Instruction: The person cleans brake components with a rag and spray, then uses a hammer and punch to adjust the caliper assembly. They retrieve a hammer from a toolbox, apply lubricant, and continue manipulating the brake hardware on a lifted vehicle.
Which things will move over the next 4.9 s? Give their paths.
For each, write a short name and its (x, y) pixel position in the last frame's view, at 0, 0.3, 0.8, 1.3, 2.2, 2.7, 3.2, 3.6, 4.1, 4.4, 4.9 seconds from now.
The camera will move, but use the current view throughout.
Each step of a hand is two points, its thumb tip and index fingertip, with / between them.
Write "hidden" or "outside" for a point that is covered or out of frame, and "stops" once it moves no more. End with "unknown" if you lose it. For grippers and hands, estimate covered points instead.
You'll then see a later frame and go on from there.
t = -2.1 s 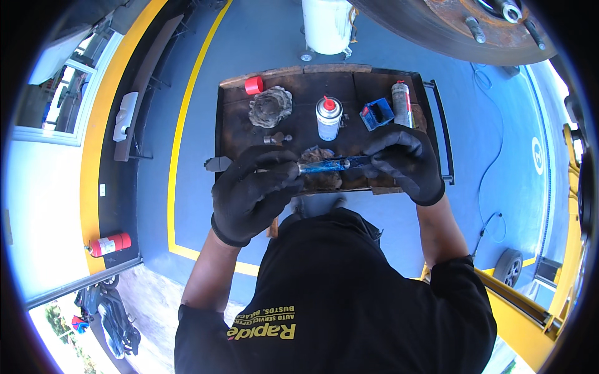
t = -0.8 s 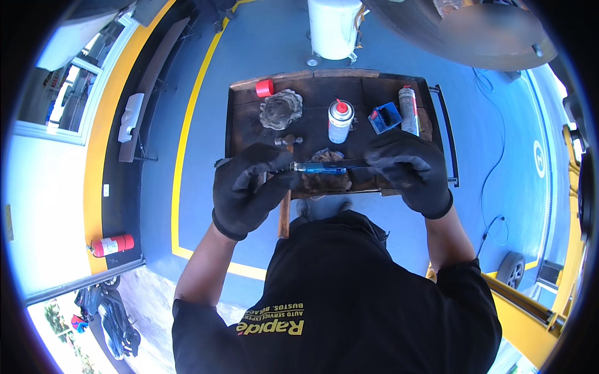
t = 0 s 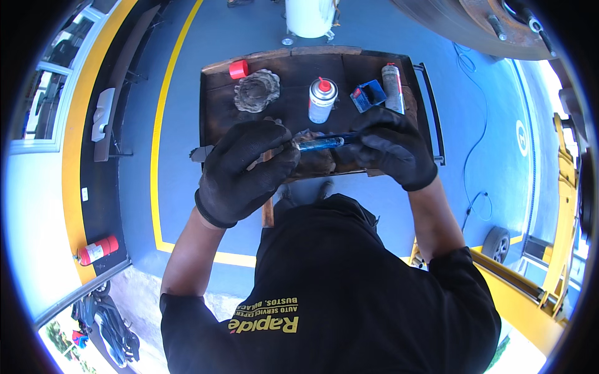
greased metal caliper slide pin: (313, 145) (303, 142) (273, 96) outside outside outside outside outside outside outside outside
small black grease brush: (354, 137) (353, 138) (373, 96) (374, 105) stops
left hand: (284, 164)/(294, 154) (277, 157)/(279, 150) (252, 112)/(250, 102) outside outside outside outside outside unknown
right hand: (370, 139)/(363, 127) (386, 130)/(381, 118) (379, 98)/(378, 101) (439, 110)/(429, 84) unknown

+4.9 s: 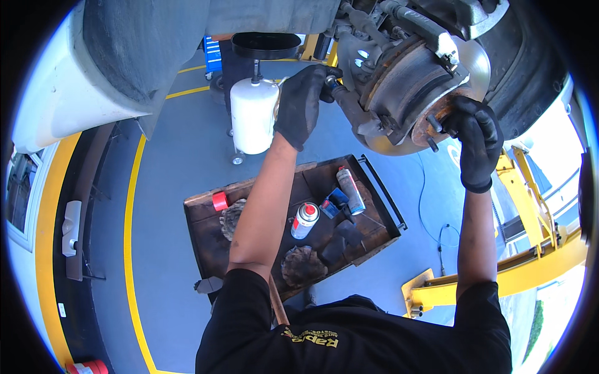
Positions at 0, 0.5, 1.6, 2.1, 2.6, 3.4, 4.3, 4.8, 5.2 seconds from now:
left hand: (320, 72)/(336, 74) (314, 76)/(338, 79) (313, 71)/(331, 73) (331, 69)/(339, 79) (319, 71)/(338, 72) (307, 40)/(340, 45) (353, 41)/(376, 55) (329, 78)/(349, 85) (327, 99)/(342, 90)
right hand: (469, 117)/(457, 101) (472, 129)/(460, 112) (467, 127)/(457, 109) (460, 125)/(456, 107) (456, 124)/(453, 106) (492, 122)/(479, 111) (475, 83)/(484, 60) (479, 83)/(474, 65) (468, 76)/(472, 66)

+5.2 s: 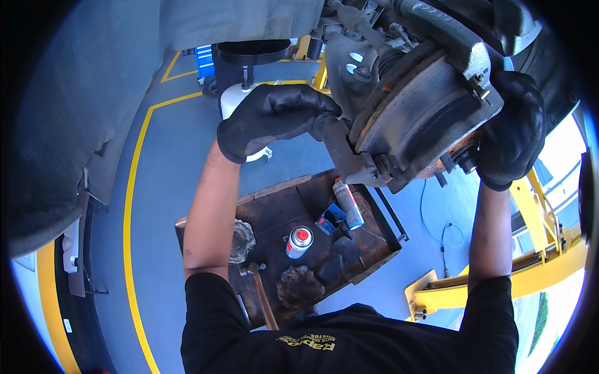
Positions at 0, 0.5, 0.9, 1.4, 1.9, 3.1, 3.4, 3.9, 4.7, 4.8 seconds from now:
left hand: (311, 123)/(330, 110) (308, 127)/(329, 113) (305, 131)/(326, 111) (296, 133)/(330, 113) (302, 130)/(325, 105) (311, 104)/(315, 87) unknown
right hand: (487, 91)/(492, 78) (517, 108)/(496, 78) (503, 109)/(497, 81) (504, 106)/(510, 85) (502, 99)/(505, 79) (325, 295)/(318, 291) (302, 303)/(298, 298) (282, 306)/(281, 302) (298, 296)/(297, 288) (300, 296)/(298, 288)

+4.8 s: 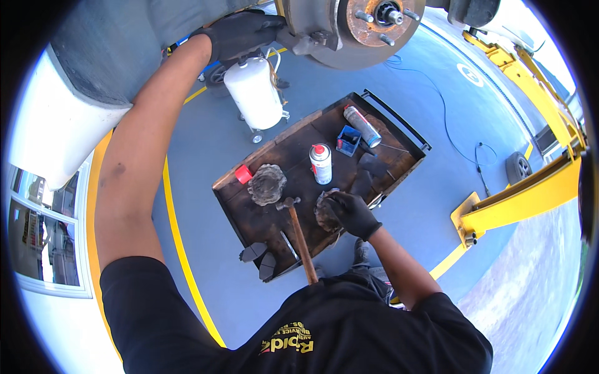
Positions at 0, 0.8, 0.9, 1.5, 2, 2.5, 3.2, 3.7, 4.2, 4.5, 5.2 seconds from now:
left hand: (265, 40)/(281, 30) (270, 25)/(281, 23) (271, 27)/(283, 24) (286, 38)/(288, 20) (284, 33)/(290, 19) (275, 28)/(290, 21) (269, 30)/(280, 12) (276, 39)/(281, 20) (269, 33)/(277, 15) (269, 31)/(278, 16) (282, 30)/(283, 16)
right hand: (330, 204)/(328, 198) (373, 162)/(369, 159) (382, 130)/(375, 127) (272, 30)/(272, 21) (284, 25)/(283, 25) (281, 31)/(275, 22) (284, 39)/(284, 30) (280, 46)/(280, 29) (272, 42)/(280, 35) (271, 35)/(277, 25) (269, 36)/(274, 27)

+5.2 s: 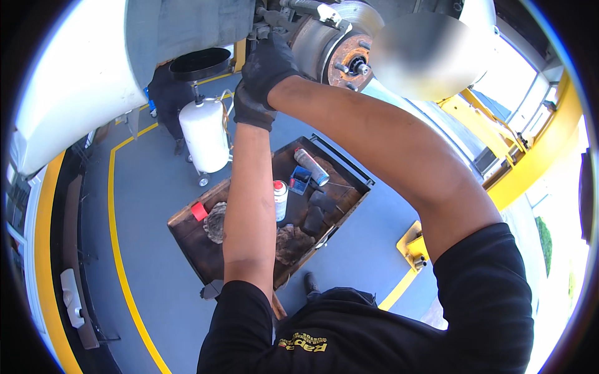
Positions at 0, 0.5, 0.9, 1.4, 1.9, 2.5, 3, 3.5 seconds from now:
left hand: (260, 74)/(262, 60) (273, 75)/(264, 58) (276, 77)/(265, 58) (268, 74)/(261, 58) (267, 69)/(260, 52) (245, 62)/(251, 50) (263, 75)/(266, 65) (265, 80)/(267, 71)
right hand: (254, 76)/(257, 69) (252, 75)/(256, 70) (253, 78)/(255, 71) (251, 76)/(254, 72) (253, 69)/(256, 64) (245, 66)/(252, 61) (275, 42)/(275, 34) (276, 68)/(276, 62)

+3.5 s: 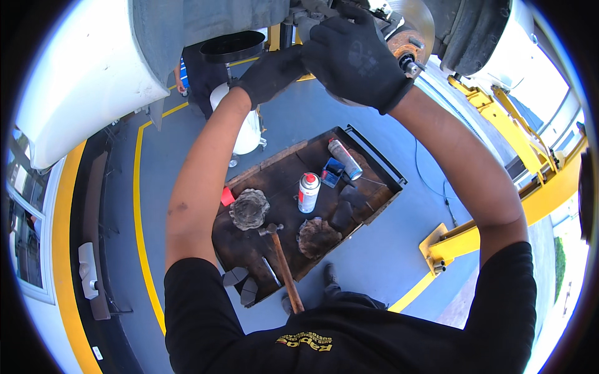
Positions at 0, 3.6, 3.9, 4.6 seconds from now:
left hand: (304, 68)/(306, 59) (260, 58)/(269, 53) (263, 65)/(272, 58) (294, 62)/(313, 57)

